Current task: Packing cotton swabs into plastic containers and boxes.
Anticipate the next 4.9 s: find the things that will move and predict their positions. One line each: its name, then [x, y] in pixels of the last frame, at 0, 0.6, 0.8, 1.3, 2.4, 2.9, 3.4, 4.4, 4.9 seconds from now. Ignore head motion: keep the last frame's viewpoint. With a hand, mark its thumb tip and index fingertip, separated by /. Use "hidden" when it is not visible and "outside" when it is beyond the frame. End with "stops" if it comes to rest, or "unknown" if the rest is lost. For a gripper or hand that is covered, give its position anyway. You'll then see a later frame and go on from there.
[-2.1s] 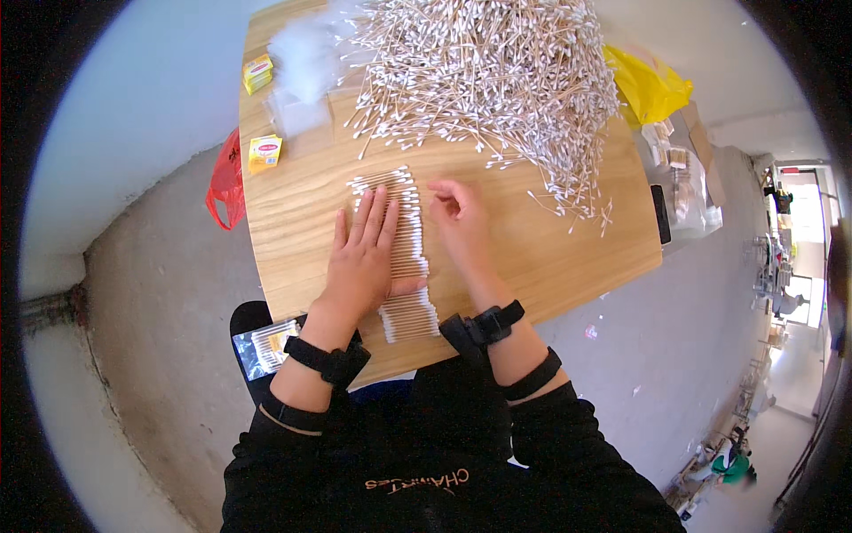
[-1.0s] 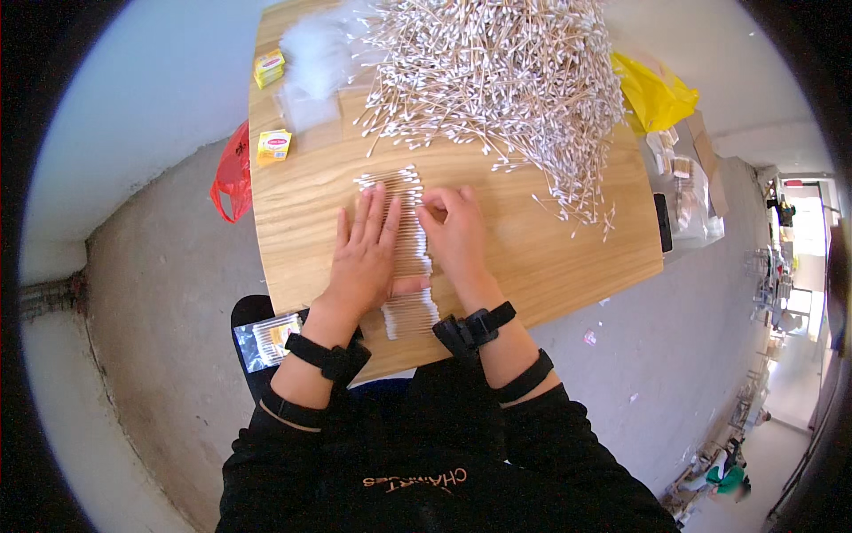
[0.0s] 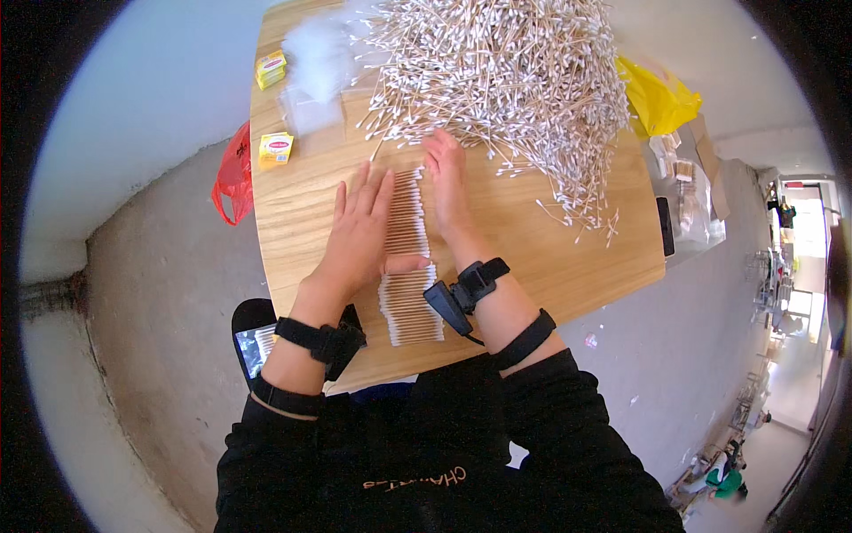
small bunch of cotton swabs: hidden hidden hidden hidden hidden hidden hidden [418, 312] [372, 326]
left hand: [424, 268]/[386, 167] [422, 266]/[354, 179] [422, 269]/[366, 177] [416, 295]/[356, 205] [422, 342]/[364, 269] unknown
right hand: [451, 141]/[437, 127] [451, 152]/[433, 137] [430, 156]/[419, 137] [438, 182]/[423, 163] [470, 252]/[453, 231] [491, 268]/[469, 237] [487, 268]/[463, 242] [449, 291]/[450, 259] [385, 313]/[397, 274]

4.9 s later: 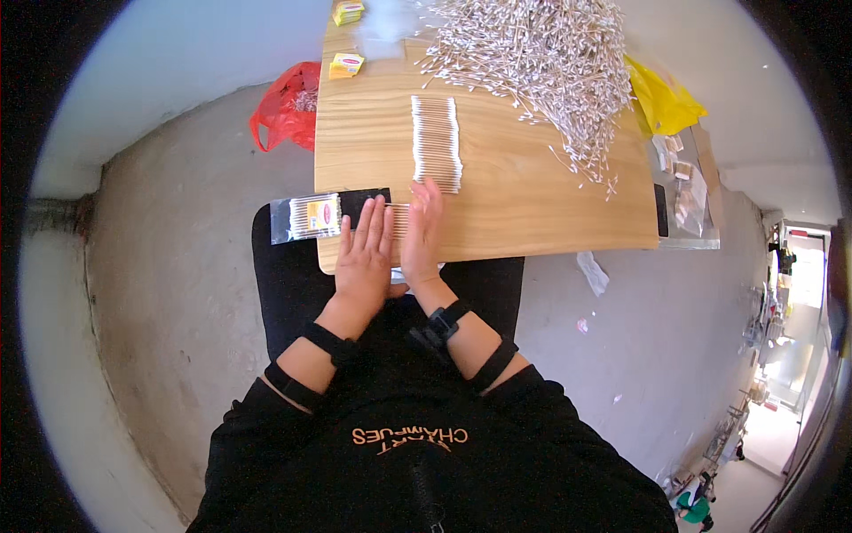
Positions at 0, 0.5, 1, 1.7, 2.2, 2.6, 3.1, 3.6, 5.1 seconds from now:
small bunch of cotton swabs: [397, 221] [380, 207] [366, 210] [364, 210] [348, 213] [355, 210] hidden hidden hidden
left hand: [399, 283]/[387, 209] [400, 275]/[367, 194] [387, 266]/[351, 196] [294, 199]/[307, 207] [294, 198]/[306, 205] [292, 195]/[302, 201] [294, 191]/[301, 201] [399, 203]/[370, 151] [450, 247]/[428, 179]
right hand: [416, 200]/[428, 177] [420, 172]/[440, 144] [384, 173]/[381, 148] [385, 173]/[377, 152] [358, 176]/[352, 156] [374, 176]/[375, 161] [354, 180]/[348, 170] [506, 183]/[492, 173] [457, 172]/[456, 164]

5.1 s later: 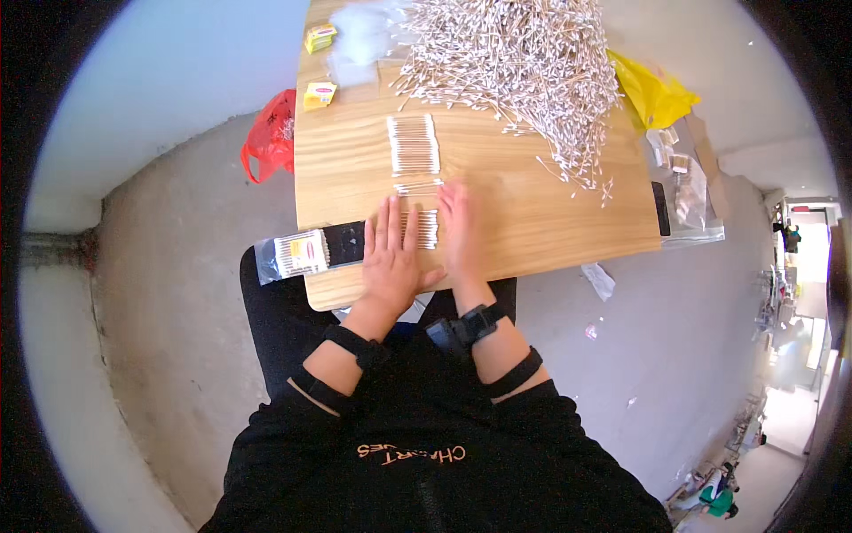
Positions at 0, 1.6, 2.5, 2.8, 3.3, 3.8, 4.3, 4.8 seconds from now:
clear swab packet with yellow label: [297, 253] [312, 253] stops
small bunch of cotton swabs: [422, 229] [347, 245] [339, 245] [337, 245] [331, 247] hidden hidden hidden
left hand: [441, 272]/[411, 206] [279, 236]/[292, 241] [277, 234]/[289, 239] [277, 234]/[287, 238] [278, 236]/[290, 240] [271, 236]/[287, 241] [276, 235]/[289, 244] [298, 248]/[299, 244]
right hand: [440, 196]/[439, 186] [366, 205]/[360, 184] [347, 211]/[347, 187] [344, 219]/[348, 204] [339, 222]/[338, 209] [329, 220]/[336, 202] [308, 227]/[316, 204] [330, 217]/[323, 210]

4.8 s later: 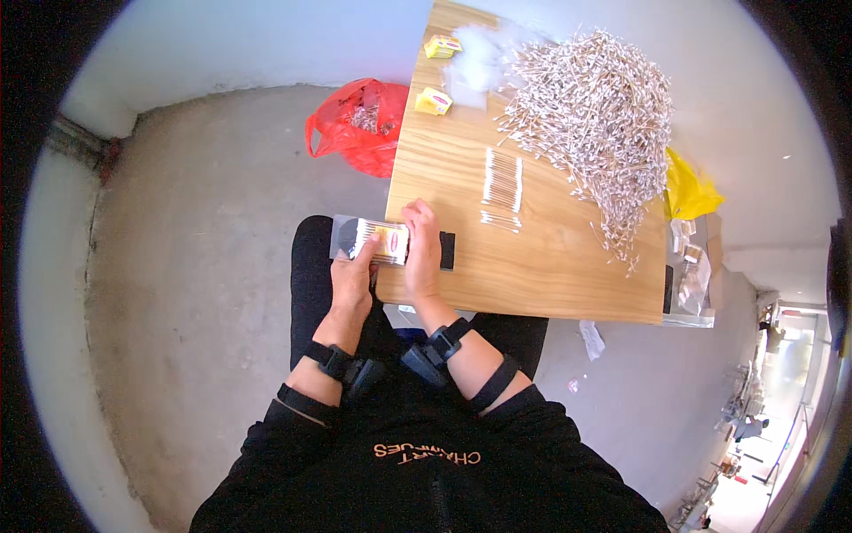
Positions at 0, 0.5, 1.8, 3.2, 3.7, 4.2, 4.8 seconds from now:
clear swab packet with yellow label: [378, 241] [357, 238] [397, 286] [432, 266] [424, 258] [448, 262] [466, 275]
left hand: [374, 235]/[371, 231] [373, 232]/[368, 223] [410, 285]/[419, 270] [439, 251]/[445, 241] [423, 242]/[430, 229] [445, 274]/[449, 255] [454, 274]/[453, 267]
right hand: [419, 217]/[408, 208] [387, 210]/[393, 196] [437, 308]/[437, 286] [466, 273]/[470, 244] [460, 278]/[463, 249] [481, 267]/[482, 263] [474, 281]/[477, 273]

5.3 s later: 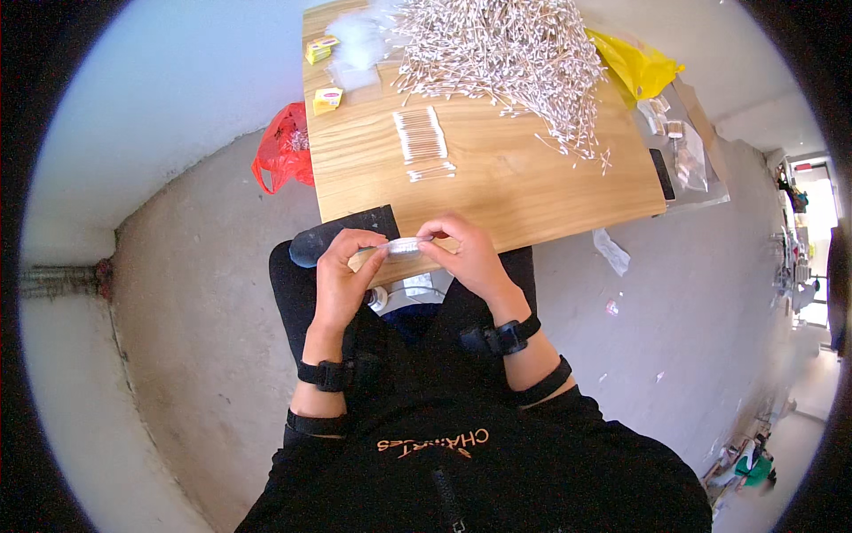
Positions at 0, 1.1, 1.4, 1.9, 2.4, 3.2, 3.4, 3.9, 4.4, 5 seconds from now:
right hand: [422, 247]/[423, 237] [410, 252]/[411, 245] [409, 253]/[412, 246] [423, 245]/[425, 240] [408, 240]/[400, 244] [407, 231]/[394, 237] [400, 249]/[394, 235] [403, 235]/[402, 232] [405, 226]/[401, 232] [409, 250]/[404, 238]

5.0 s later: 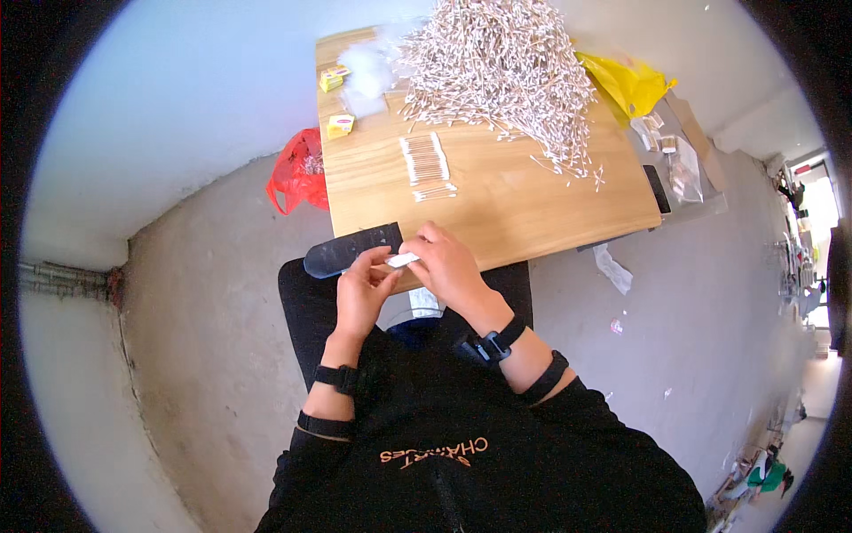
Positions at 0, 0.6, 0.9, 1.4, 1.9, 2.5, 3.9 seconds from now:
clear swab packet with yellow label: [401, 260] [416, 233] [418, 259] [427, 251] [603, 172] [676, 143] hidden
left hand: [398, 272]/[392, 254] [406, 255]/[379, 227] [433, 256]/[410, 244] [422, 252]/[411, 242] [403, 263]/[396, 253] [401, 270]/[396, 258] [395, 283]/[388, 272]
right hand: [413, 261]/[408, 251] [436, 245]/[429, 229] [432, 261]/[418, 250] [426, 269]/[419, 250] [597, 182]/[586, 193] [648, 197]/[641, 193] [388, 133]/[391, 130]

